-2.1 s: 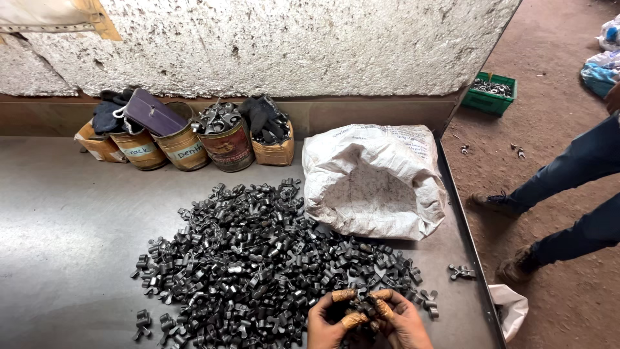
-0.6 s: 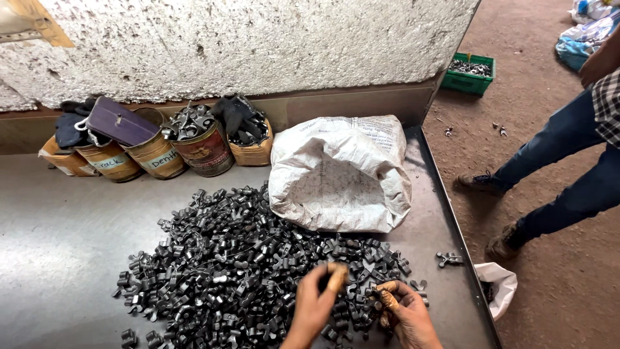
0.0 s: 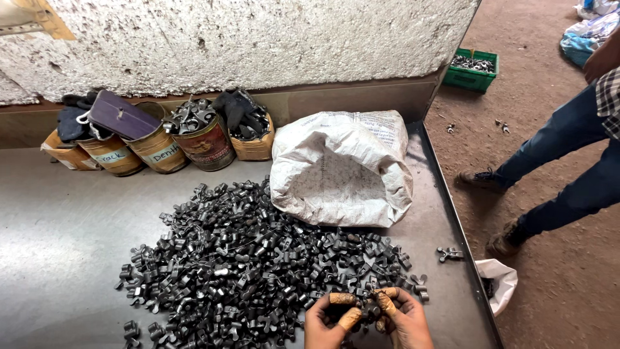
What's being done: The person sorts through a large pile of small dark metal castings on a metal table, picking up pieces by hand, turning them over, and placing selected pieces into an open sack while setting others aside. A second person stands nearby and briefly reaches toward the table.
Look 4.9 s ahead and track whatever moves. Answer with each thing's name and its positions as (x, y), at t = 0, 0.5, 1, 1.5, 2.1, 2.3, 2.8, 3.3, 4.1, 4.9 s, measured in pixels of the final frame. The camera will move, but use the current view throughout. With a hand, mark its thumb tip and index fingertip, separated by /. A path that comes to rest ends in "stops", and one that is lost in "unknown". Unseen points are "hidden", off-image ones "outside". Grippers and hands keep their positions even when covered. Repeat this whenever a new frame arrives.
handful of dark metal castings: (368, 306) (370, 305) (383, 301) (376, 305) (358, 326) hidden hidden hidden hidden hidden
left hand: (356, 313)/(352, 301) (355, 324)/(349, 298) (320, 267)/(316, 236) (373, 323)/(364, 300) (343, 316)/(348, 312) (344, 319)/(346, 314) (338, 333)/(323, 309) (349, 321)/(344, 307) (342, 317)/(336, 295) (326, 304)/(340, 307)
right hand: (383, 299)/(383, 295) (387, 295)/(385, 292) (389, 294)/(387, 289) (386, 298)/(387, 292) (381, 311)/(369, 301) (362, 318)/(363, 309) (344, 298)/(345, 280) (365, 319)/(366, 296) (363, 314)/(371, 291) (369, 316)/(370, 299)

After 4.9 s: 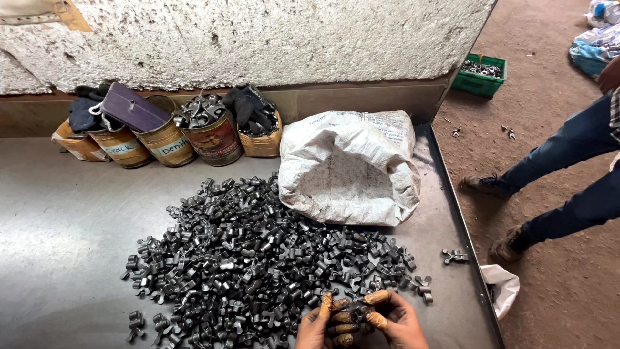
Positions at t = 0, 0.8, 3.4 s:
handful of dark metal castings: (356, 313) (365, 312) (373, 291)
left hand: (328, 302)/(341, 306) (340, 308)/(349, 310) (359, 284)/(365, 282)
right hand: (371, 316)/(372, 299) (386, 296)/(375, 301) (379, 296)/(386, 272)

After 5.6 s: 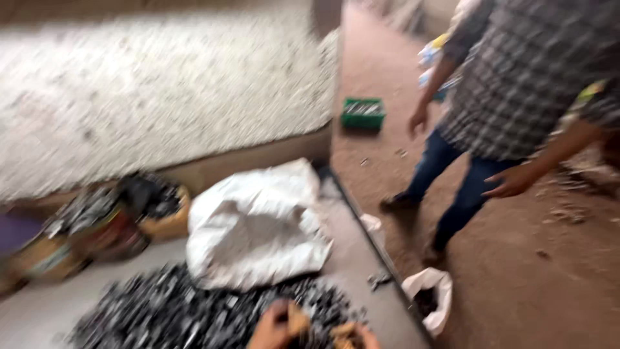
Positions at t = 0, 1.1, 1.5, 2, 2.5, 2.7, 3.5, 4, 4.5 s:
handful of dark metal castings: hidden hidden hidden hidden hidden hidden hidden (289, 337) outside
left hand: (296, 302)/(295, 293) outside outside outside outside outside outside (278, 337)/(266, 318) outside/(291, 330)
right hand: (327, 336)/(329, 326) outside/(332, 338) outside/(342, 342) outside/(342, 348) outside/(346, 347) outside outside/(331, 345) (301, 346)/(305, 321) outside/(340, 346)

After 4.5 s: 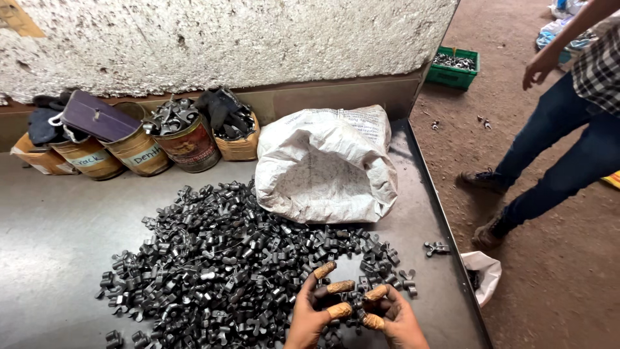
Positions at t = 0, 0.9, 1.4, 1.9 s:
handful of dark metal castings: (355, 305) (361, 315) (363, 296) (366, 279)
left hand: (345, 307)/(332, 267) (343, 303)/(344, 288) unknown
right hand: (367, 318)/(371, 294) (371, 304)/(361, 293) unknown

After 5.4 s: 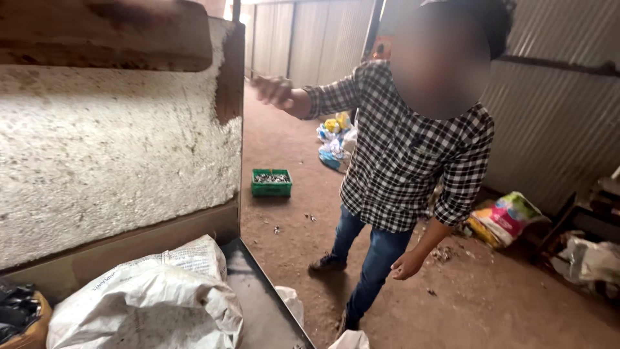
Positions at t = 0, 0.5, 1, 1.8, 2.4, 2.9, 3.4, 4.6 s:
white woven sack: (150, 302) (150, 302) (150, 302) (150, 302) (150, 302) (150, 302) (150, 302) (163, 308)

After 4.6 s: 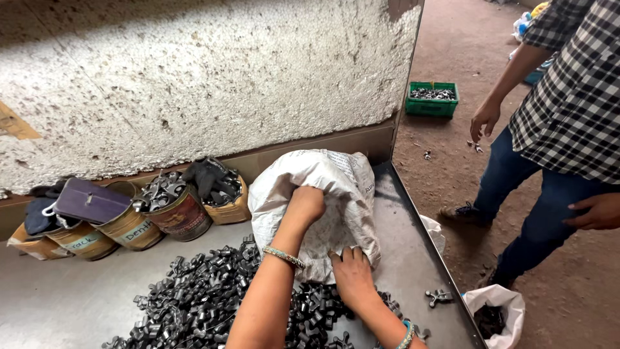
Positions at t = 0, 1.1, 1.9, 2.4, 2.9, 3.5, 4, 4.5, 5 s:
handful of dark metal castings: hidden outside outside outside outside (398, 347) outside outside outside
left hand: (317, 204)/(317, 205) outside outside outside outside (320, 341)/(352, 333) outside outside (358, 340)/(344, 312)
right hand: (344, 272)/(332, 252) outside outside (442, 288)/(448, 278) outside (410, 347)/(404, 331) outside/(394, 346) outside outside

